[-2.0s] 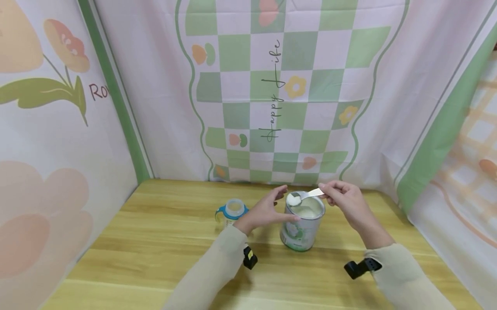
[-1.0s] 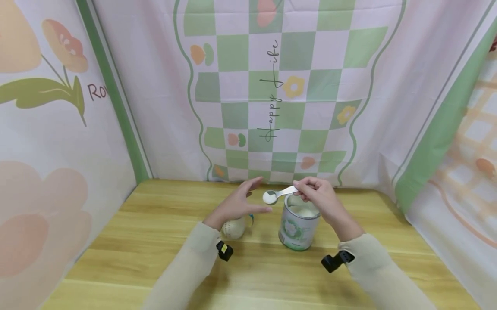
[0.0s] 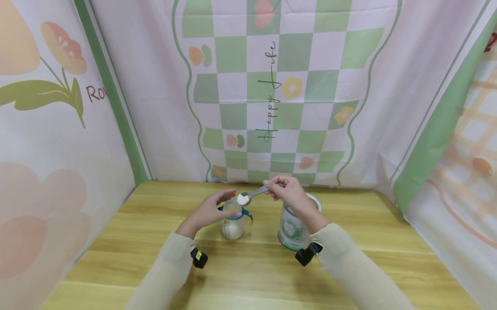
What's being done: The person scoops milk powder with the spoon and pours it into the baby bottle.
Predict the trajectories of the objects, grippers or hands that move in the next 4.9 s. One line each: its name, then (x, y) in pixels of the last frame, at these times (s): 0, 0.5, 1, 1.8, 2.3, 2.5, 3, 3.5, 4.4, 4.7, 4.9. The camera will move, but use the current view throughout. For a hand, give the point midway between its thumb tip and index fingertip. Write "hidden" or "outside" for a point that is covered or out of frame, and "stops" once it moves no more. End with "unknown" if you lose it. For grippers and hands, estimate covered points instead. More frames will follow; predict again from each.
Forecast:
metal measuring spoon: (254, 194) (246, 195) (243, 196) (239, 203) (240, 206) (240, 207) (240, 207) (241, 207) (244, 198) (247, 196) (250, 195)
right hand: (276, 185) (267, 187) (262, 189) (254, 199) (255, 211) (256, 213) (259, 214) (260, 214) (266, 195) (271, 191) (274, 190)

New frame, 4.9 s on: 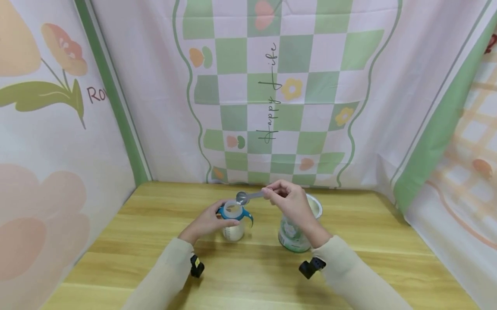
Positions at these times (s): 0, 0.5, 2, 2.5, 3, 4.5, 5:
metal measuring spoon: (251, 196) (266, 194) (308, 197) (312, 202) (310, 206) (296, 211) (299, 208)
left hand: (246, 210) (247, 210) (292, 202) (303, 204) (306, 205) (314, 211) (313, 211)
right hand: (274, 191) (289, 188) (330, 188) (330, 196) (324, 200) (307, 212) (314, 202)

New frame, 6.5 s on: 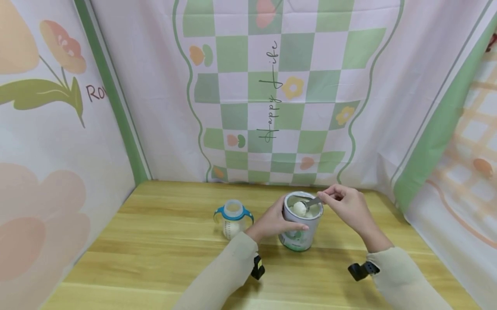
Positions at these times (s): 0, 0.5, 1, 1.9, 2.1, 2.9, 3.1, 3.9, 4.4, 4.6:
metal measuring spoon: (310, 204) (311, 201) (311, 199) (310, 197) (309, 195) (297, 191) (290, 192) (264, 192) (253, 193) (250, 194)
left hand: (312, 209) (313, 210) (313, 210) (314, 209) (311, 207) (294, 198) (288, 195) (258, 198) (249, 208) (248, 210)
right hand: (330, 196) (334, 193) (335, 193) (334, 190) (334, 190) (321, 185) (315, 185) (287, 183) (276, 184) (274, 185)

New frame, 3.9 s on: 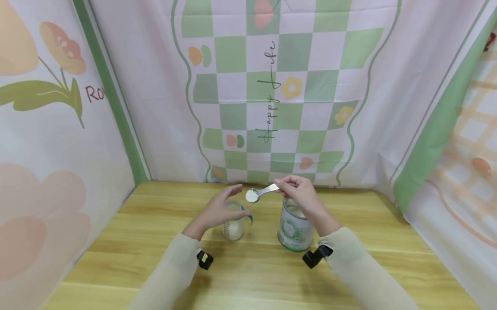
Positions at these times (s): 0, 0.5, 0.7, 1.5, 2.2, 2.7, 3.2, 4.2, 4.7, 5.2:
metal measuring spoon: (262, 192) (252, 193) (249, 194) (242, 197) (237, 204) (238, 206) (239, 208) (239, 207) (241, 202) (245, 197)
left hand: (256, 198) (247, 208) stops
right hand: (286, 183) (275, 184) (272, 185) (261, 189) (254, 202) (255, 209) (255, 214) (256, 213) (260, 203) (268, 194)

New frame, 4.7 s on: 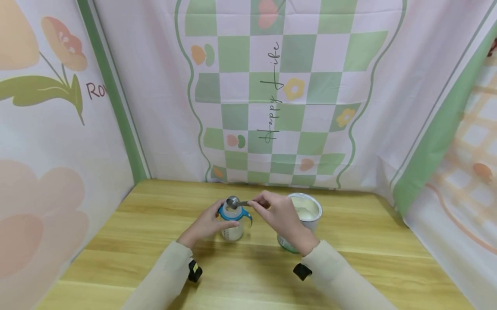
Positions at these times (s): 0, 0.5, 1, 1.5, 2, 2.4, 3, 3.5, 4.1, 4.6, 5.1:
metal measuring spoon: (241, 203) (246, 198) (256, 196) (272, 194) (287, 193) (300, 193) (311, 196) (311, 200) (312, 206) stops
left hand: (246, 211) (246, 210) (246, 211) (247, 211) (250, 206) (257, 201) (271, 197) (290, 203) (304, 206) (308, 206) (311, 206)
right hand: (261, 204) (269, 195) (280, 190) (296, 188) (311, 186) (325, 184) (336, 185) (333, 189) (329, 196) (326, 198) (324, 200)

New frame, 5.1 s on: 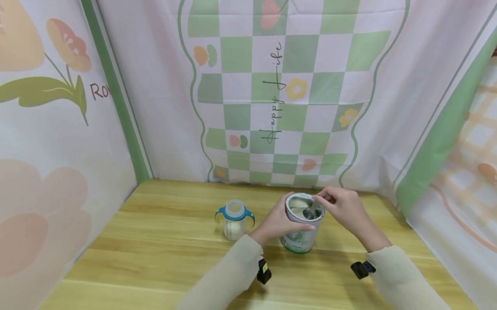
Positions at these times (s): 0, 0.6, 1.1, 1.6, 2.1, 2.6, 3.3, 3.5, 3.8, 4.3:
metal measuring spoon: (312, 208) (309, 211) (307, 213) (305, 215) (303, 214) (303, 211) (307, 205) stops
right hand: (326, 200) (321, 204) (317, 210) (315, 212) (314, 212) (316, 205) (328, 195) (328, 195) (329, 195) (332, 194)

